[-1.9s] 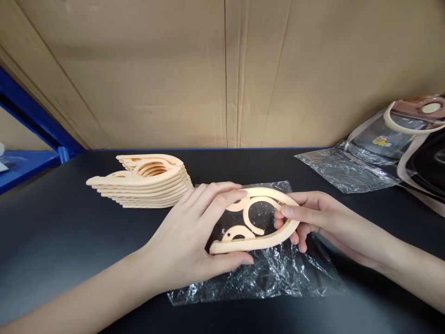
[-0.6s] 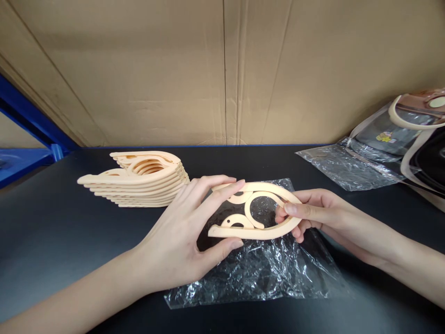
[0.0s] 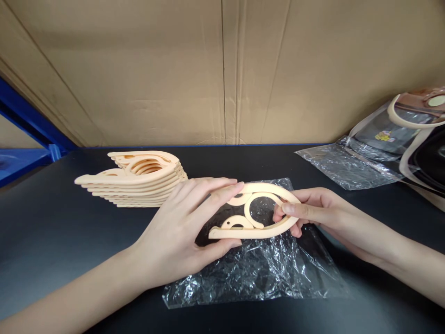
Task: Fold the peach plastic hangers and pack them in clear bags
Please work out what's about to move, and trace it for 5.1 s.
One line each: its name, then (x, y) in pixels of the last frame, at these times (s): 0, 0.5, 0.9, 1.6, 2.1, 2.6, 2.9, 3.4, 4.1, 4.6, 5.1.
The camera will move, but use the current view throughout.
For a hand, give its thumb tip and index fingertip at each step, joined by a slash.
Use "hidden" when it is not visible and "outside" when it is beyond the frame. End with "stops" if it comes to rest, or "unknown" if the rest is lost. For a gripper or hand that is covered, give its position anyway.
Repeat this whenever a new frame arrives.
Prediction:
peach folding plastic hanger: (254, 211) (261, 227) (299, 187) (287, 205) (272, 209) (252, 206) (241, 204) (228, 205) (222, 206) stops
left hand: (235, 231)/(245, 189) (245, 249)/(250, 199) (242, 238)/(240, 180) (234, 232)/(232, 191) (237, 236)/(235, 195) (241, 240)/(239, 199) (241, 241)/(239, 201) (243, 241)/(240, 201) (243, 243)/(242, 201) (148, 180)/(163, 137) (131, 181)/(138, 150)
right hand: (277, 208)/(275, 222) (272, 258)/(259, 206) (300, 207)/(287, 162) (288, 230)/(271, 189) (293, 227)/(274, 190) (279, 216)/(266, 183) (268, 212)/(261, 183) (269, 211)/(254, 191) (270, 210)/(252, 194) (290, 188)/(278, 182) (287, 192)/(275, 183)

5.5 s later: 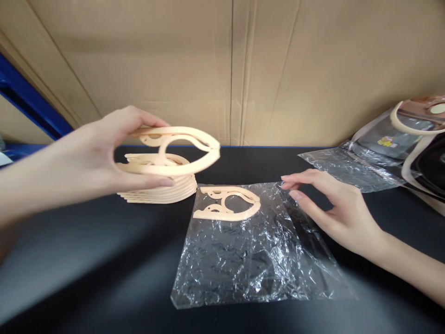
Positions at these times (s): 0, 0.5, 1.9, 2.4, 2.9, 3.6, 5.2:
peach folding plastic hanger: (169, 151) (258, 225) (291, 240) (259, 252) (252, 255) (240, 261) (230, 262)
left hand: (177, 176)/(167, 131) (260, 245)/(259, 191) (186, 214)/(231, 200) unknown
right hand: (294, 196)/(283, 183) (268, 250)/(261, 206) (321, 256)/(286, 199) (299, 268)/(265, 206) (296, 264)/(263, 208) (289, 257)/(257, 213) (292, 205)/(279, 178)

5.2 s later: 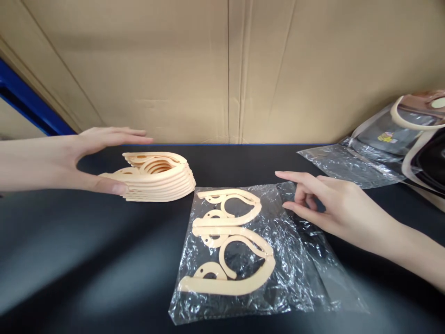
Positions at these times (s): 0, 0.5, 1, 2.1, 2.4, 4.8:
peach folding plastic hanger: (228, 259) (228, 259) (228, 259) (228, 259) (228, 259) (253, 276)
peach folding plastic hanger: (145, 166) (144, 166) (200, 157) (251, 204) (252, 207) hidden
clear plastic bag: (255, 251) (255, 251) (255, 251) (255, 251) (255, 251) (282, 262)
left hand: (133, 179)/(147, 141) (139, 177)/(146, 153) (198, 181)/(188, 133) (239, 226)/(241, 175) (239, 227)/(240, 179) (210, 202)/(221, 206)
right hand: (290, 202)/(277, 175) (289, 204)/(276, 177) (290, 201)/(283, 176) (281, 210)/(274, 216) (280, 220)/(265, 192) unknown

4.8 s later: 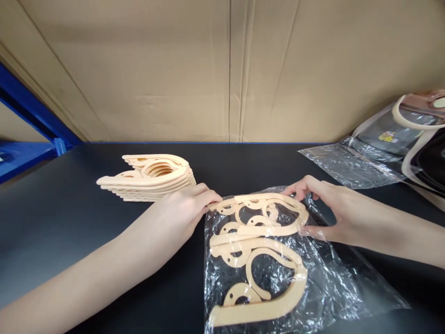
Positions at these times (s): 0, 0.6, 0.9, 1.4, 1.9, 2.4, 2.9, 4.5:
peach folding plastic hanger: (146, 170) (146, 170) (146, 170) (146, 170) (146, 170) (146, 170) (145, 170) (360, 188)

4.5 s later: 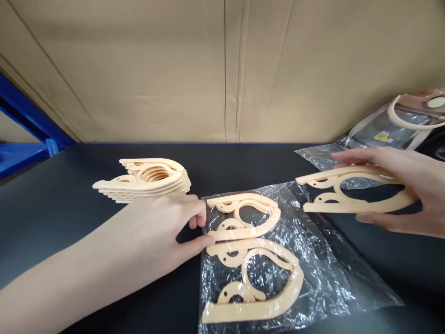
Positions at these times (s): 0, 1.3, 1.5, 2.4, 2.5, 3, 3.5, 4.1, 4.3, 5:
peach folding plastic hanger: (251, 277) (249, 272) (240, 271) (247, 265) (247, 264) hidden hidden hidden hidden hidden
peach folding plastic hanger: (243, 216) (252, 212) (247, 210) (249, 207) (249, 206) (250, 204) (250, 204) (247, 202) (243, 201) (237, 197)
peach folding plastic hanger: (355, 189) (319, 248) (312, 260) (279, 267) (268, 264) (255, 258) (254, 257) (251, 254) (246, 251) (238, 244)
clear plastic bag: (280, 257) (276, 260) (269, 260) (274, 251) (275, 250) (275, 246) (276, 246) (273, 244) (267, 240) (259, 234)
left hand: (209, 233)/(195, 232) (212, 223)/(206, 231) (181, 257)/(177, 272) (189, 275)/(182, 288) (190, 276)/(182, 289) (189, 271)/(187, 286) (190, 270)/(188, 284) (185, 268)/(187, 285) (183, 266)/(181, 281) (171, 259)/(177, 277)

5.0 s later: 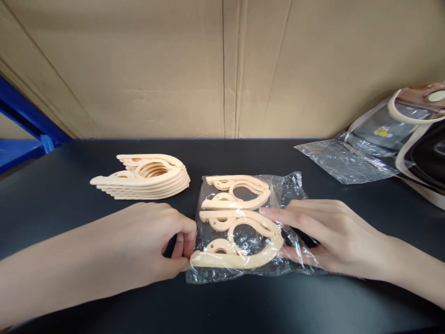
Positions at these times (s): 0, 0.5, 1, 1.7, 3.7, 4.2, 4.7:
peach folding plastic hanger: (140, 170) (140, 170) (140, 170) (150, 164) hidden (268, 208) (262, 216)
left hand: (169, 254)/(175, 271) (167, 256)/(169, 266) (141, 175)/(145, 138) (141, 177)/(146, 142) (238, 242)/(240, 186) (240, 240)/(245, 190) (239, 230)/(245, 195)
right hand: (282, 243)/(261, 211) (284, 237)/(262, 210) (304, 198)/(287, 168) (311, 192)/(296, 163) unknown

